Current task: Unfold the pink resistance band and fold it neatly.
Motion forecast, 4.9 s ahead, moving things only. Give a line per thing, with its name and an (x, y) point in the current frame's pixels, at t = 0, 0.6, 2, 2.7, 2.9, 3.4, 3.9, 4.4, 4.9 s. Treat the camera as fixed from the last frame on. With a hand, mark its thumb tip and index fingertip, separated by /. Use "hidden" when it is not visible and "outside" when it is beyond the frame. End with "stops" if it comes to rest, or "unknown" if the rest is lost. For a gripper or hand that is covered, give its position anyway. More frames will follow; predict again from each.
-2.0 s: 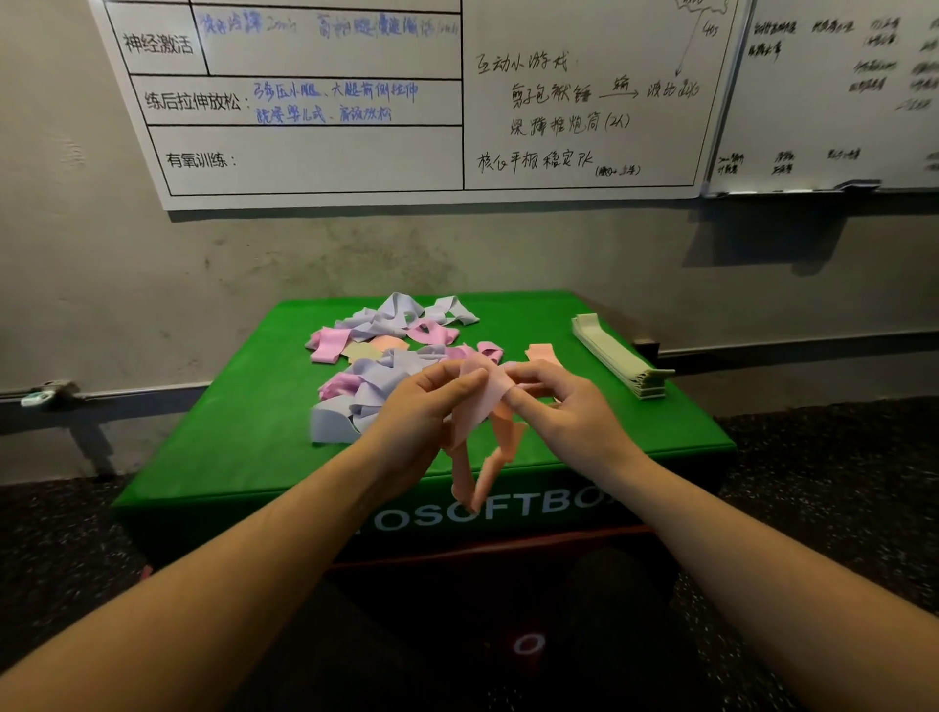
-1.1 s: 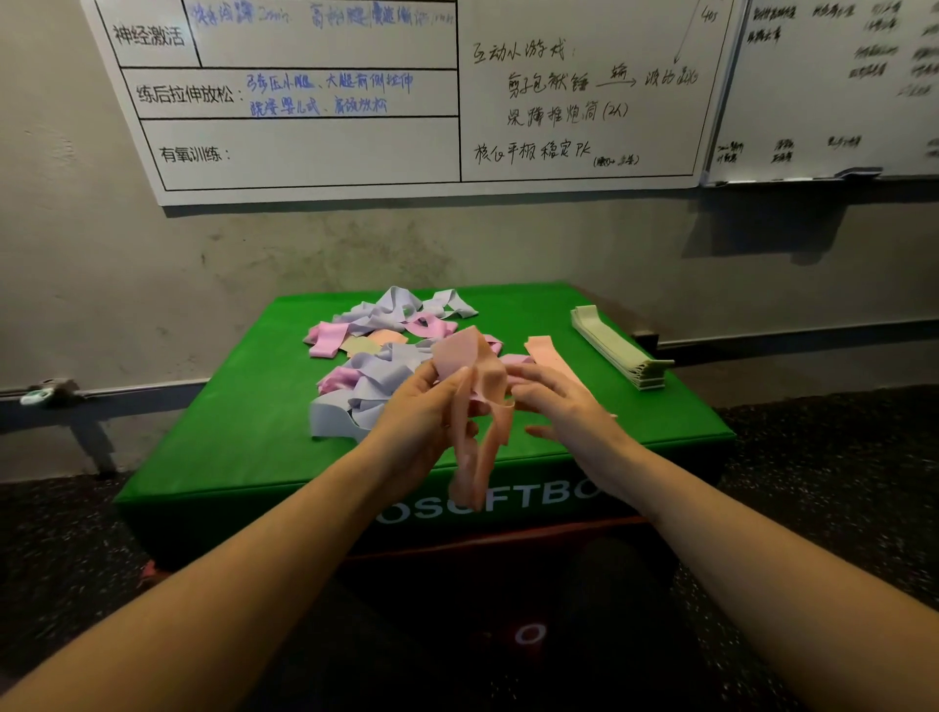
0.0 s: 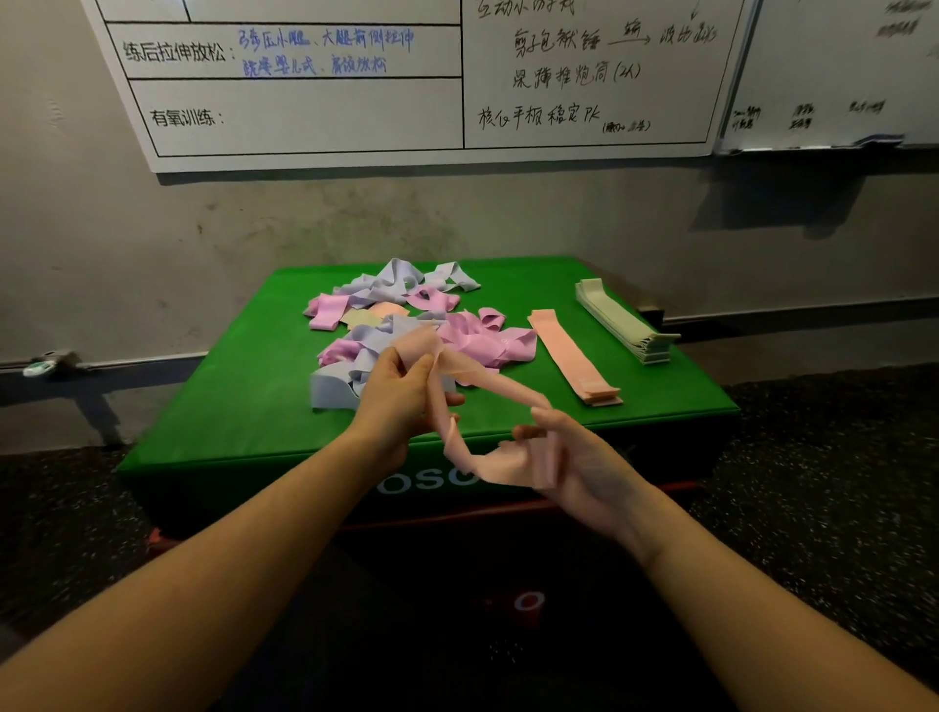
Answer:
peach-pink resistance band: (477, 411) (459, 402) (468, 407) (463, 398) (467, 403) (457, 399) (468, 408) (466, 405) (467, 414)
left hand: (431, 354)/(432, 343) (454, 342)/(450, 328) (441, 320)/(444, 309) (407, 341)/(411, 332) (402, 342)/(407, 332) (391, 340)/(394, 333) (405, 353)/(409, 338) (392, 345)/(398, 334) (394, 340)/(398, 331)
right hand: (526, 415)/(514, 414) (510, 404)/(512, 392) (496, 429)/(466, 424) (532, 428)/(548, 430) (513, 429)/(535, 424) (538, 457)/(528, 443) (547, 388)/(506, 418) (536, 454)/(551, 452) (540, 414)/(530, 425)

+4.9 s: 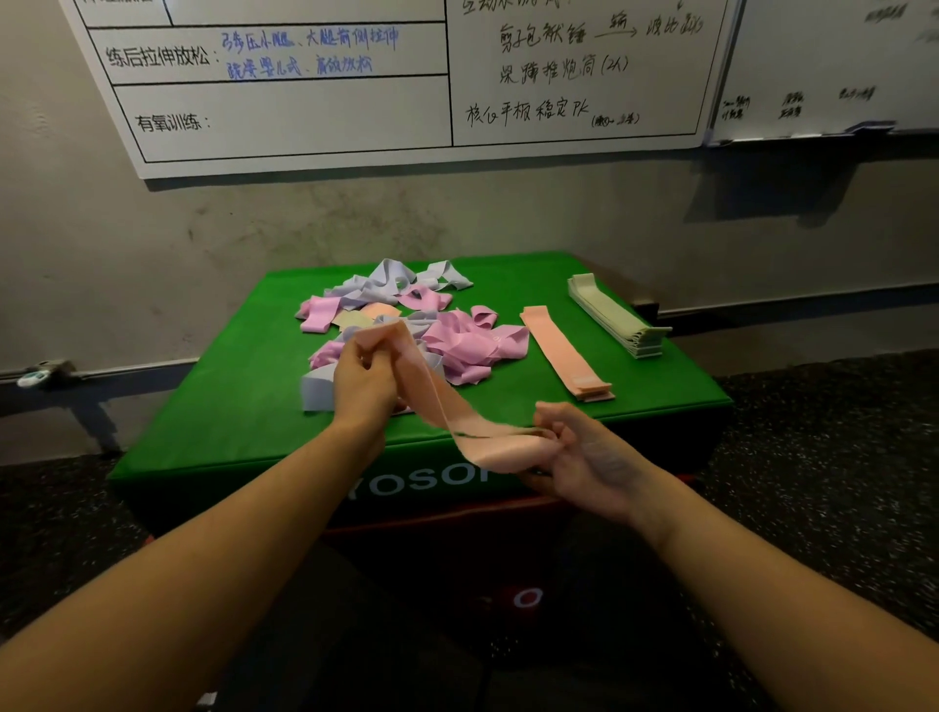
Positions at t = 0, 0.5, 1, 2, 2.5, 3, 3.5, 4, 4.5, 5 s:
peach-pink resistance band: (452, 414) (465, 410) (474, 393) (526, 338) (556, 347) (557, 372) (543, 329) stops
left hand: (380, 341)/(385, 332) (392, 341)/(395, 332) (419, 310)/(416, 309) (494, 280)/(481, 279) (532, 288)/(529, 284) (539, 307)/(530, 304) (507, 309)/(507, 306) (393, 338)/(389, 328) (379, 344)/(384, 339) (378, 342)/(384, 337)
right hand: (526, 411)/(517, 423) (526, 456)/(537, 440) (530, 455)/(530, 467) (594, 400)/(575, 379) (599, 362)/(593, 349) (591, 388)/(587, 388) (545, 345)/(539, 350) (448, 317)/(438, 317) (381, 310)/(368, 303) (377, 314)/(391, 321)

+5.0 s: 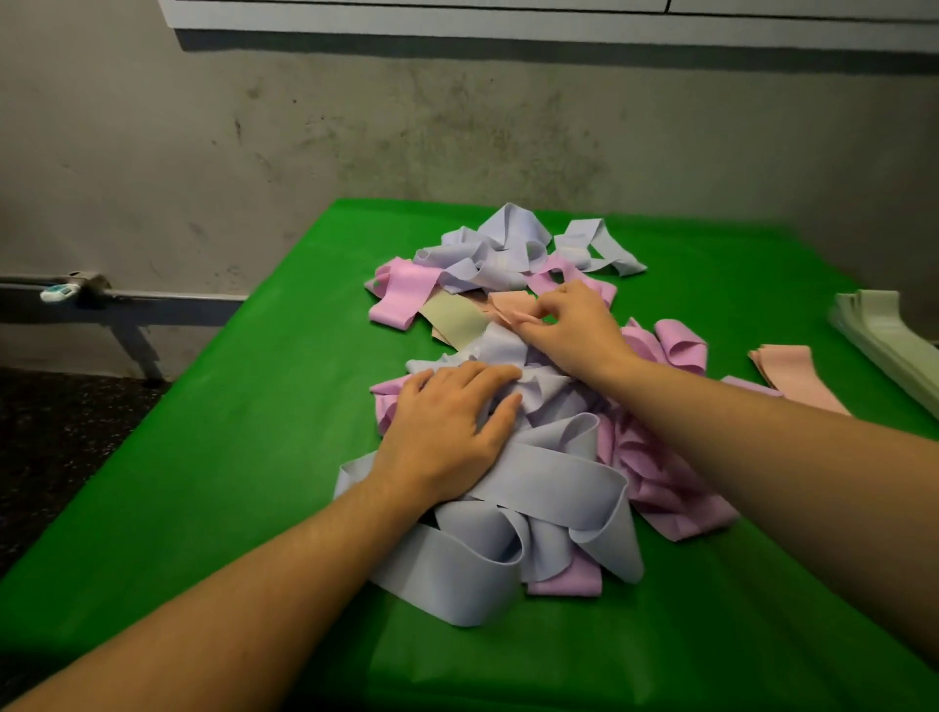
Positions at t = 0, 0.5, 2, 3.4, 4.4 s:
peach-pink resistance band: (514, 308) (586, 346) (898, 613) outside outside
left hand: (514, 396)/(519, 375) (518, 398)/(523, 371) outside unknown
right hand: (506, 318)/(528, 334) (627, 344)/(596, 300) outside unknown

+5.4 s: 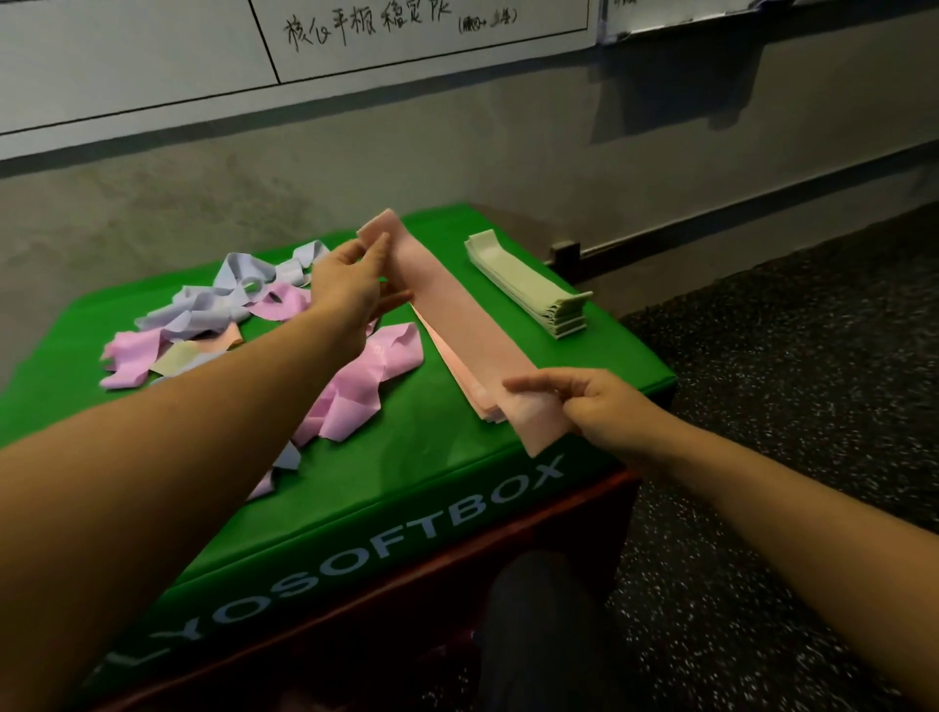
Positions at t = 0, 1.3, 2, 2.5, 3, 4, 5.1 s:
peach-pink resistance band: (464, 329) (465, 366) (439, 318) stops
peach-pink resistance band: (220, 339) (220, 339) (220, 339) (220, 339) (211, 343) (203, 356) (228, 374)
left hand: (386, 239)/(390, 243) (425, 298)/(423, 288) (300, 317)/(310, 312) (194, 404)/(194, 380) (171, 399)/(198, 386) (196, 407)/(180, 360) (207, 338)/(209, 324)
right hand: (564, 417)/(506, 392) (499, 399)/(494, 399) (383, 346)/(374, 348) (244, 337)/(233, 342) (202, 342)/(192, 340) (208, 353)/(218, 345) (180, 305)/(189, 308)

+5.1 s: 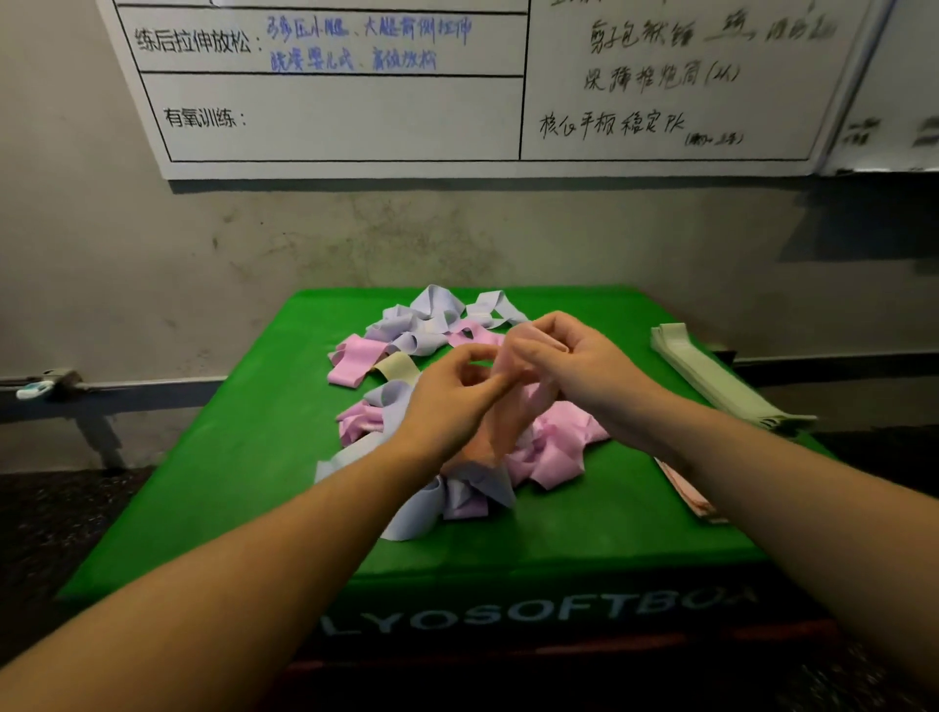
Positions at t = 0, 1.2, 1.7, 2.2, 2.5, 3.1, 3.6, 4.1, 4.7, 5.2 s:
peach-pink resistance band: (506, 404) (641, 558) (652, 591) (691, 625) (597, 602) (605, 632) (668, 549) (686, 478) (684, 404) (649, 435)
left hand: (517, 371)/(511, 359) (569, 433)/(583, 463) (616, 542)/(635, 553) (619, 498)/(640, 517) (611, 467)/(626, 472) (622, 524)/(579, 521) (681, 488)/(683, 471) (668, 388)/(673, 382) (644, 344)/(645, 324) (625, 369)/(622, 356)
right hand: (514, 341)/(518, 345) (687, 450)/(670, 467) (768, 441)/(760, 487) (749, 532)/(741, 512) (720, 637)/(701, 548) (670, 541)/(676, 538) (706, 437)/(703, 430) (693, 460)/(683, 443) (736, 437)/(725, 424) (693, 450)/(687, 424)

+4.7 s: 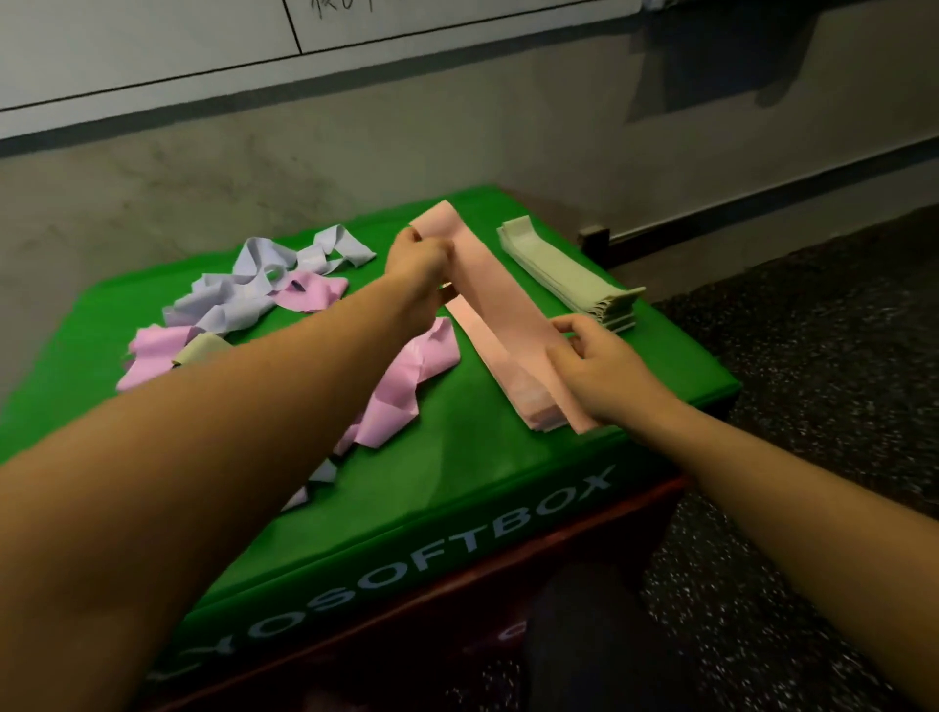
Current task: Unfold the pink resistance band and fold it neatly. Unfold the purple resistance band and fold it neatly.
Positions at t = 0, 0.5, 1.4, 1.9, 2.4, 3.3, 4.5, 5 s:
peach-pink resistance band: (506, 313) (499, 346) hidden hidden hidden hidden hidden hidden
stack of peach-pink bands: (508, 373) (508, 373) (502, 339) (473, 327) (450, 448) (468, 444) (513, 278) (511, 285)
left hand: (447, 256)/(445, 232) (463, 284)/(459, 270) (454, 286)/(455, 265) (387, 309)/(384, 269) (354, 466)/(395, 420) (357, 452)/(364, 438) (480, 228)/(472, 216) (455, 249)/(452, 241)
right hand: (545, 339)/(537, 326) (524, 358)/(519, 332) (523, 376)/(551, 369) (558, 356)/(566, 335) (544, 411)/(528, 394) (595, 397)/(582, 386) (549, 327)/(543, 324) (537, 326)/(536, 314)

